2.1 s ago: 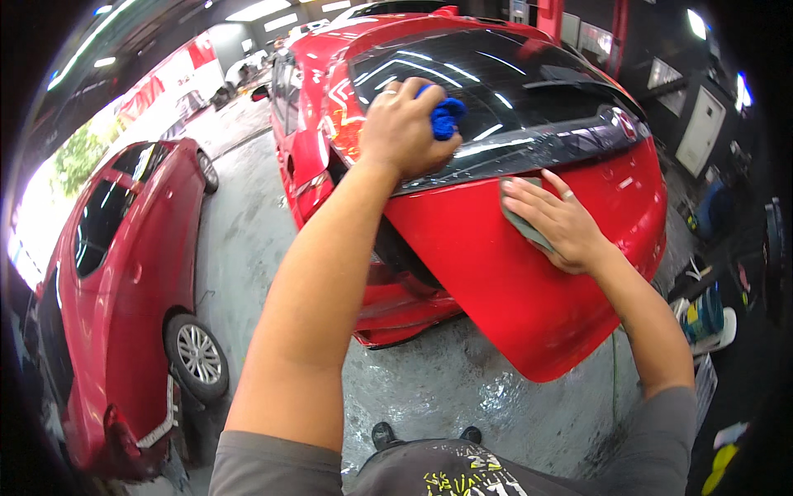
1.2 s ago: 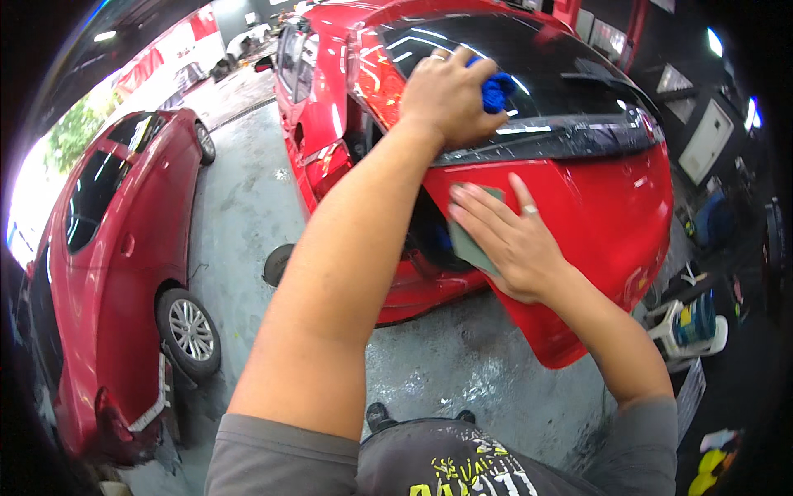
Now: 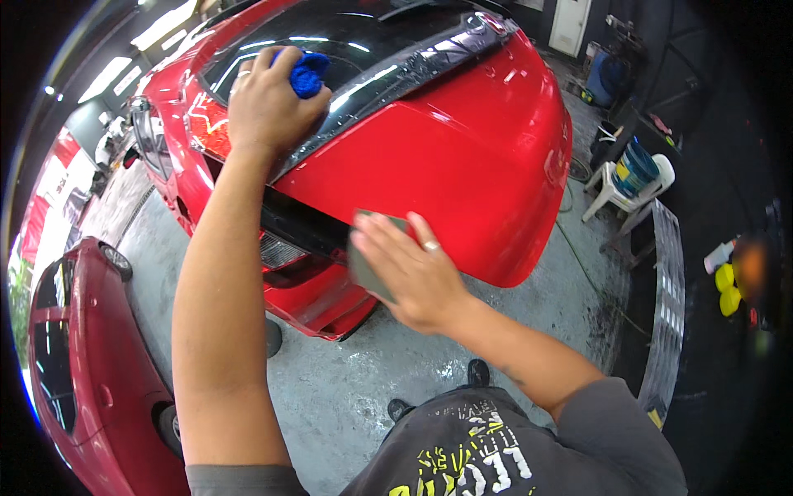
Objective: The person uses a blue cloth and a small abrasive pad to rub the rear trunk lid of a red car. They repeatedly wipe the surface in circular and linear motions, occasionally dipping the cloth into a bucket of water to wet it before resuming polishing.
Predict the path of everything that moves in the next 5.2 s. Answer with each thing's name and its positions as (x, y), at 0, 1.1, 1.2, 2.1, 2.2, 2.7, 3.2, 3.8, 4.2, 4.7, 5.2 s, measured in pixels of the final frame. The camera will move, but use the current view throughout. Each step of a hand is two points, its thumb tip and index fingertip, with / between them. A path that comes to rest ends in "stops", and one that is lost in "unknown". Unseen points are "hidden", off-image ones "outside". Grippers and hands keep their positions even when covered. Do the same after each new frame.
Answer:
blue cloth: (306, 73) (334, 84) (366, 112) (505, 125) (504, 125) (509, 133) (517, 140) (527, 138) (526, 139) (529, 139) (532, 141)
gray-green abrasive pad: (374, 255) (547, 163) (506, 195) (514, 170) (504, 195) (517, 202) (531, 203) (563, 189) (555, 199) (552, 209) (549, 217)
left hand: (322, 83)/(301, 50) (347, 92)/(339, 68) (379, 114)/(377, 93) (508, 139)/(511, 119) (503, 137)/(509, 117) (508, 143)/(515, 125) (517, 152)/(525, 133) (524, 150)/(531, 131) stops
right hand: (382, 287)/(363, 232) (529, 170)/(537, 156) (492, 207)/(509, 180) (511, 176)/(523, 153) (500, 200)/(512, 166) (510, 218)/(522, 183) (521, 215)/(536, 191) (549, 189)/(561, 187) (542, 202)/(558, 194) (533, 214)/(553, 203) (529, 228)/(550, 214)

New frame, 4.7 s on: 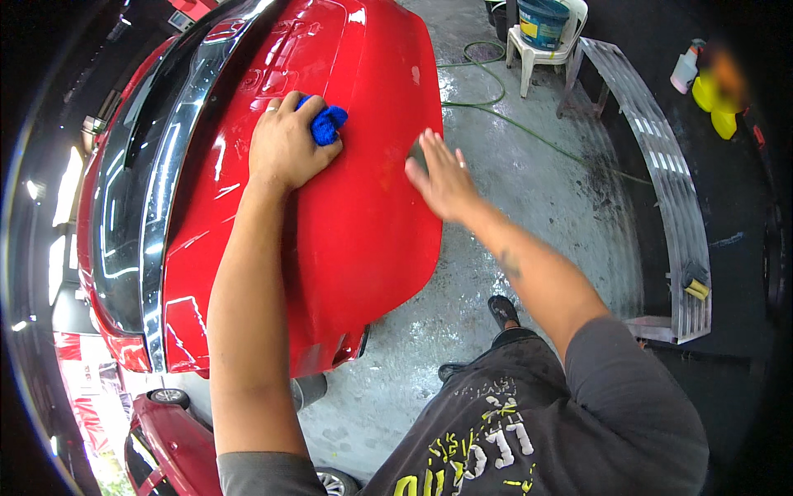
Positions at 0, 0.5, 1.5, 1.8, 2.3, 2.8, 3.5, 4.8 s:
blue cloth: (325, 123) (330, 121) (331, 97) (334, 91) (337, 90) (335, 92) (303, 84) (325, 74)
gray-green abrasive pad: (424, 157) (426, 170) (408, 69) (425, 160) (409, 169) (389, 123) (356, 138) (372, 63)
left hand: (329, 139)/(318, 111) (332, 138)/(320, 109) (345, 99)/(329, 81) (346, 95)/(333, 78) (349, 93)/(332, 76) (349, 89)/(331, 80) (323, 71)/(300, 73) (339, 64)/(316, 66)
right hand: (400, 185)/(425, 146) (405, 204)/(430, 161) (398, 73)/(414, 60) (414, 173)/(430, 134) (397, 185)/(413, 139) (381, 138)/(396, 101) (348, 149)/(364, 106) (358, 79)/(372, 55)

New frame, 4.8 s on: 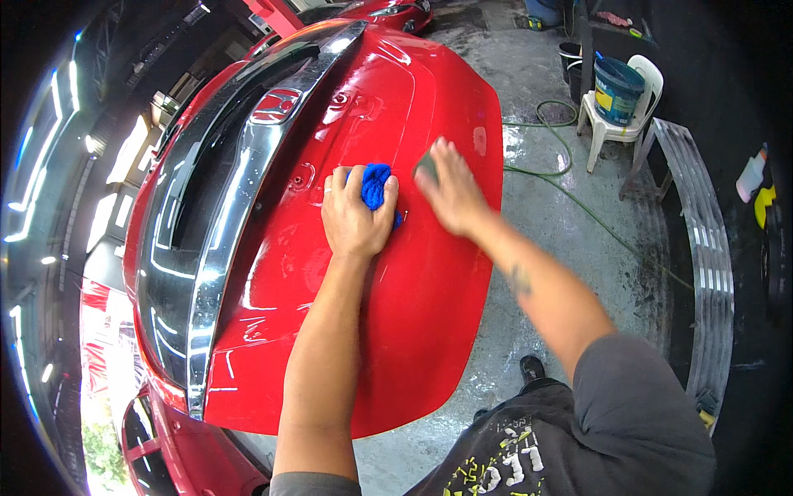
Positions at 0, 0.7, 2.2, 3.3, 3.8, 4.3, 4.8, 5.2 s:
blue cloth: (375, 187) (380, 204) (380, 192) (407, 160) (408, 156) (399, 155) (395, 160) (402, 126)
gray-green abrasive pad: (430, 169) (417, 301) (449, 134) (475, 206) (469, 257) (476, 180) (515, 170) (500, 159)
left hand: (391, 178)/(367, 173) (391, 206)/(374, 196) (392, 189)/(379, 179) (417, 164)/(396, 151) (420, 157)/(395, 145) (412, 153)/(392, 145) (410, 161)/(396, 149) (415, 125)/(393, 116)
right hand: (412, 191)/(432, 154) (412, 317)/(419, 260) (434, 145)/(454, 113) (456, 214)/(484, 182) (452, 275)/(477, 228) (483, 162)/(494, 140) (520, 164)/(520, 162) (496, 177)/(492, 161)

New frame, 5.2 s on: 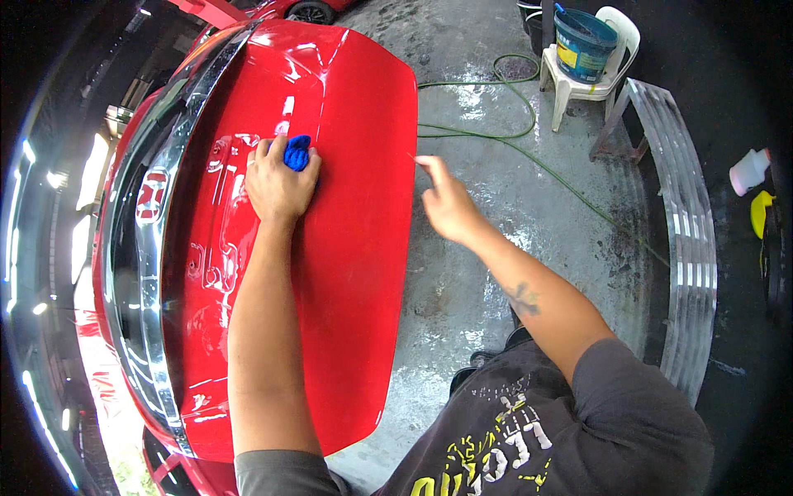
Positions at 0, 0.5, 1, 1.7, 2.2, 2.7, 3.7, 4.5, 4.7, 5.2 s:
blue cloth: (296, 153) (311, 138) (316, 138) (311, 139) (310, 137) (290, 140) (289, 130) (285, 141) (289, 133) (283, 137)
gray-green abrasive pad: (427, 162) (404, 148) (405, 114) (374, 229) (360, 235) (333, 205) (353, 88) (333, 163) (338, 99) (327, 148)
left hand: (310, 148)/(285, 142) (326, 140)/(297, 128) (325, 139)/(302, 128) (319, 138)/(301, 133) (318, 136)/(300, 133) (298, 126)/(285, 131) (294, 114)/(284, 120) (291, 127)/(277, 132) (293, 118)/(280, 123) (288, 122)/(278, 128)
right hand: (420, 188)/(417, 166) (391, 165)/(405, 136) (395, 128)/(408, 108) (369, 266)/(368, 219) (364, 272)/(355, 227) (343, 241)/(335, 198) (345, 105)/(356, 82) (329, 201)/(326, 156) (331, 118)/(339, 92) (326, 177)/(328, 137)

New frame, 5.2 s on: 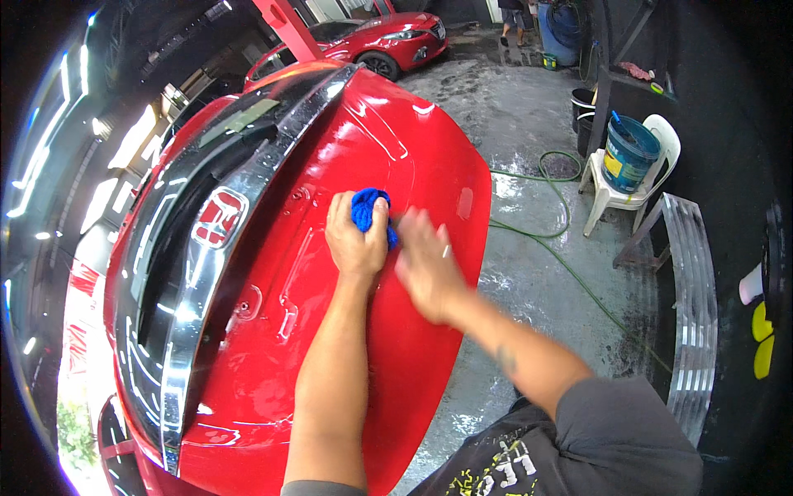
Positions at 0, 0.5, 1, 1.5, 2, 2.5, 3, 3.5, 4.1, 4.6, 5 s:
blue cloth: (369, 211) (369, 212) (368, 212) (401, 214) (405, 214) (318, 359) (314, 365) (328, 360) (356, 278) stops
gray-green abrasive pad: (404, 232) (389, 286) (391, 309) (502, 205) (447, 152) (353, 329) (422, 166) (432, 207) hidden hidden hidden
left hand: (379, 199)/(365, 199) (380, 197)/(366, 198) (377, 199)/(365, 199) (412, 217)/(402, 204) (415, 217)/(396, 210) (329, 359)/(314, 355) (322, 360)/(307, 360) (341, 358)/(323, 353) (366, 273)/(347, 271) (375, 274)/(354, 266) (372, 277)/(352, 270)
right hand: (397, 261)/(406, 221) (384, 323)/(388, 278) (384, 351)/(382, 303) (512, 191)/(497, 176) (450, 164)/(443, 146) (364, 385)/(344, 350) (415, 193)/(407, 171) (414, 244)/(412, 212) (400, 324)/(399, 282) (418, 268)/(429, 232) (395, 328)/(397, 286)

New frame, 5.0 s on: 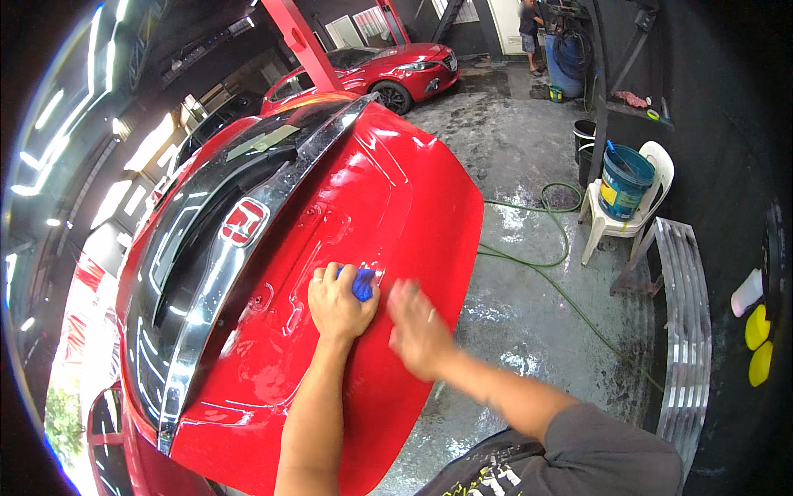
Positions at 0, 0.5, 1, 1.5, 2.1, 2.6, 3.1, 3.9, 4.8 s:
blue cloth: (362, 283) (363, 280) (367, 277) (367, 275) (357, 285) (360, 284) (367, 276) (370, 268) (400, 206)
gray-green abrasive pad: hidden hidden hidden hidden (393, 303) (413, 332) (439, 335) (447, 321) hidden
left hand: (372, 284)/(355, 277) (374, 279)/(357, 272) (377, 276)/(360, 269) (377, 275)/(360, 267) (368, 282)/(352, 274) (370, 282)/(353, 273) (374, 273)/(360, 265) (380, 268)/(362, 257) (409, 205)/(399, 196)
right hand: (390, 331)/(393, 294) (404, 275)/(411, 241) (414, 237)/(425, 207) (412, 222)/(422, 200) (375, 346)/(380, 304) (405, 357)/(406, 318) (427, 372)/(428, 337) (431, 349)/(443, 318) (468, 216)/(472, 200)

